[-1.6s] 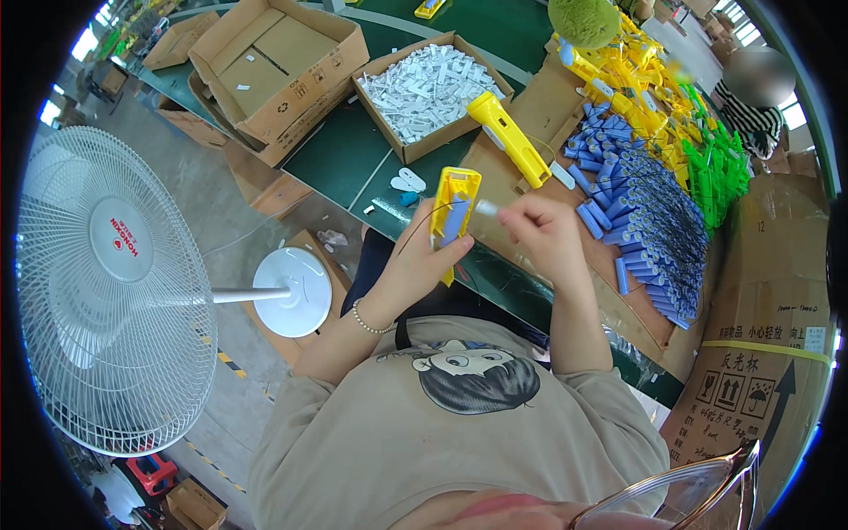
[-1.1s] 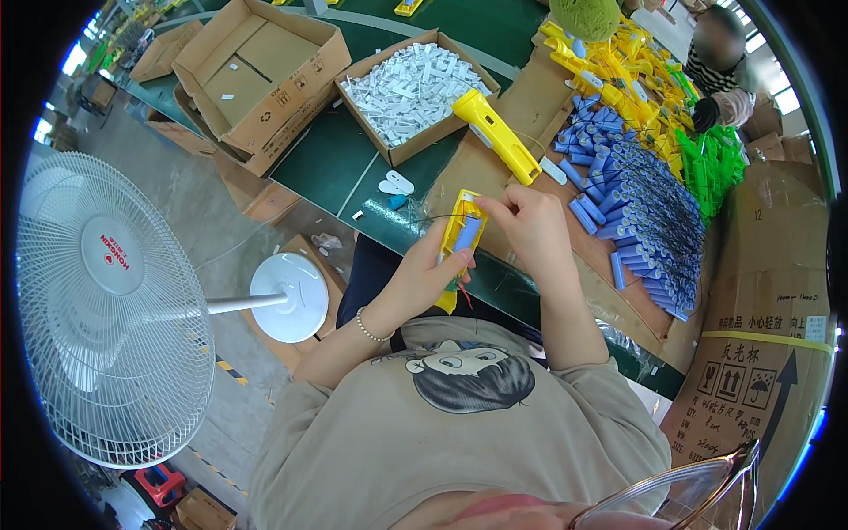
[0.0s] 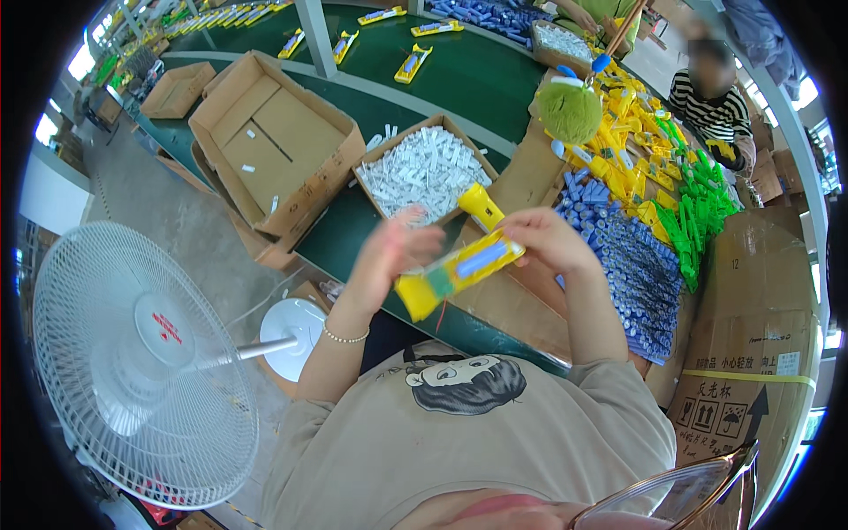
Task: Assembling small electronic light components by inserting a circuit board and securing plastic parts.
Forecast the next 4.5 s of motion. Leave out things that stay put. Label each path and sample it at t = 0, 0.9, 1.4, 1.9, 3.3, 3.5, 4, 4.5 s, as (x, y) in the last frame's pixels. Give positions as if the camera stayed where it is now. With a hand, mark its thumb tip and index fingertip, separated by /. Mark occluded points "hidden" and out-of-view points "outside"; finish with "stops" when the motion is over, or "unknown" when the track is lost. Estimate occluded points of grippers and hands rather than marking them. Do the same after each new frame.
yellow flashlight housing: (460, 272) (491, 81) stops
yellow flashlight housing: (485, 212) (485, 212) (490, 237) (497, 206) (509, 249) (500, 286) (490, 296) (488, 234)
white wired LED module: (544, 247) (544, 247) (501, 271) (447, 300) (494, 222) (479, 260) (483, 271) hidden
left hand: (400, 243)/(415, 222) (423, 290)/(427, 274) (456, 266)/(468, 242) (486, 226)/(508, 213) (496, 272)/(491, 232) (480, 268)/(490, 232) (511, 279)/(506, 232) (480, 266)/(479, 233)
right hand: (510, 232)/(500, 233) (502, 145)/(505, 138) (520, 273)/(512, 236) (497, 294)/(493, 221) (515, 256)/(517, 224) (509, 277)/(501, 244) (519, 273)/(501, 240) (507, 251)/(506, 247)

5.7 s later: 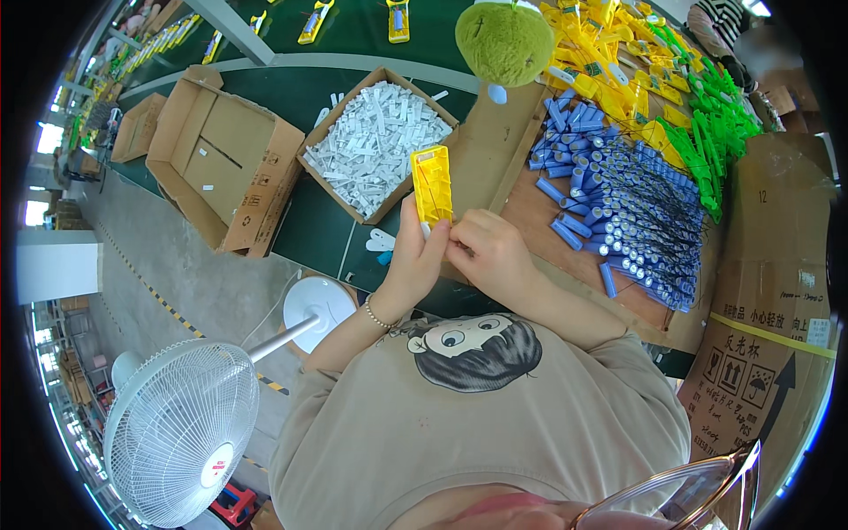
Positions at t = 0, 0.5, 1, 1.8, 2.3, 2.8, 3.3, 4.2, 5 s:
yellow flashlight housing: (432, 195) (438, 210) (445, 212) (372, 242) (310, 260) (313, 227) (377, 233) (428, 30) (385, 32)
blue cylindrical battery: hidden hidden (455, 217) (369, 236) (303, 254) (312, 230) (376, 229) (427, 29) (384, 32)
small white plastic clip: hidden hidden hidden hidden hidden (381, 219) (402, 183) hidden hidden
left hand: (444, 221)/(439, 195) (444, 224)/(449, 209) (457, 239)/(459, 210) (406, 247)/(409, 221) (328, 261)/(320, 234) (375, 231)/(347, 202) (422, 237)/(409, 207) (398, 263)/(392, 229) (428, 252)/(433, 227)
right hand: (448, 244)/(456, 239) (548, 191)/(548, 186) (456, 215)/(469, 197) (403, 223)/(393, 180) (354, 176)/(352, 170) (393, 229)/(386, 219) (419, 185)/(414, 177) (433, 46)/(436, 53) (555, 137)/(541, 122)

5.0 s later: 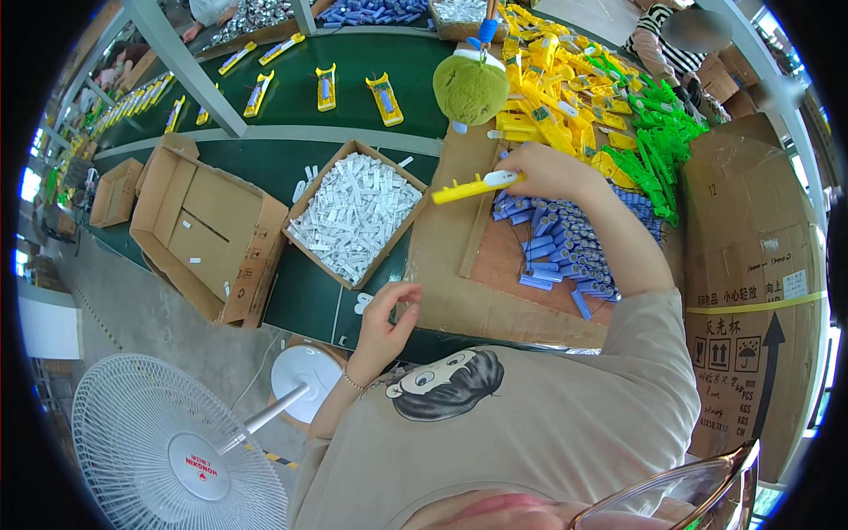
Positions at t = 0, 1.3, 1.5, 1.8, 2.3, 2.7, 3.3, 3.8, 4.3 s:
yellow flashlight housing: (477, 187) (293, 243) (311, 243) (410, 271) (420, 278) (435, 274) (421, 317) (423, 328) (393, 261)
white wired LED module: hidden (429, 294) (464, 258) (489, 222) (442, 243) (425, 228) (412, 259) (465, 311) hidden
left hand: (415, 309)/(416, 285) (325, 274)/(301, 230) (325, 272)/(322, 236) (401, 280)/(418, 261) (421, 296)/(430, 269) (442, 308)/(434, 268) (417, 298)/(419, 282) (417, 290)/(396, 234) (401, 293)/(393, 247)
right hand: (514, 187)/(501, 175) (425, 315)/(415, 313) (465, 270)/(459, 261) (476, 231)/(485, 204) (441, 251)/(436, 228) (434, 253)/(438, 231) (438, 285)/(419, 260) (431, 293)/(403, 266) (421, 325)/(400, 284)

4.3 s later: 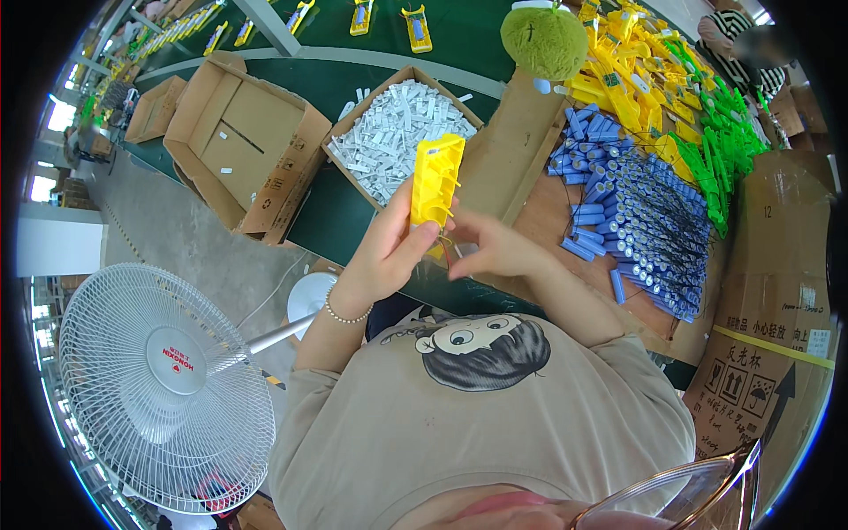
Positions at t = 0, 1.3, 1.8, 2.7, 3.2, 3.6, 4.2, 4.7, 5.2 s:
yellow flashlight housing: (435, 189) (454, 221) (399, 186) (480, 236) (477, 261) (455, 263) (489, 228) (537, 222) (539, 216)
white wired LED module: hidden hidden (532, 213) (482, 176) (441, 221) (460, 222) (502, 186) (556, 190) (559, 187)
open cardboard box: (245, 148) (245, 148) (245, 148) (245, 148) (245, 148) (245, 148) (202, 95) (181, 37) (184, 45)
left hand: (437, 225)/(437, 176) (447, 222)/(464, 196) (404, 212)/(404, 170) (479, 257)/(486, 219) (457, 248)/(431, 193) (457, 247)/(459, 218) (230, 147)/(218, 147) (187, 56)/(193, 61) (190, 67)/(195, 70)
right hand: (451, 266)/(437, 218) (485, 235)/(485, 207) (513, 235)/(513, 228) (501, 206)/(507, 195) (474, 244)/(465, 208) (474, 234)/(454, 197) (516, 190)/(503, 168) (568, 196)/(562, 173) (572, 191)/(568, 171)

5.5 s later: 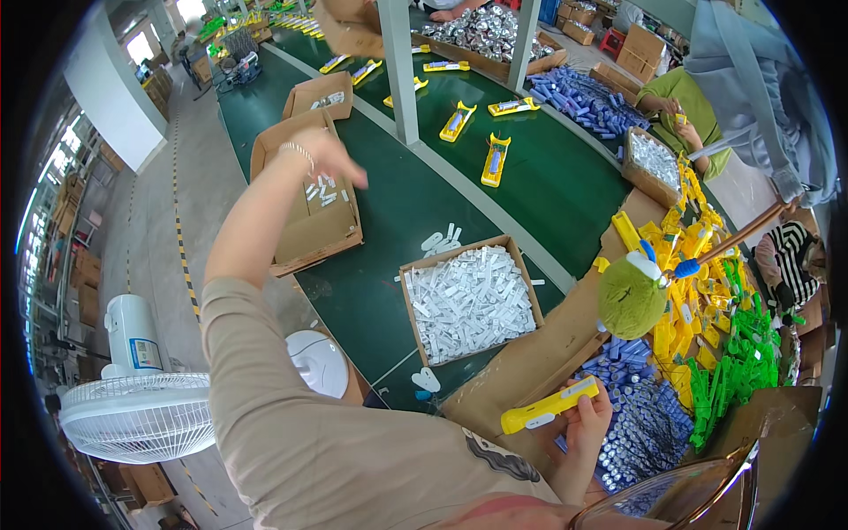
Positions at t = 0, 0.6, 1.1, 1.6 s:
yellow flashlight housing: (549, 405) (536, 403) (532, 403) (527, 401)
white wired LED module: (576, 388) (562, 387) (557, 384) (552, 385)
shallow cardboard tray: (311, 196) (289, 168) (248, 128) (307, 67)
left hand: (359, 180)/(335, 173) (322, 223)/(320, 218) (297, 113)/(287, 114) (310, 95)/(308, 100)
right hand: (583, 396)/(589, 376) (567, 397)/(575, 374) (561, 394)/(568, 372) (556, 395)/(562, 372)

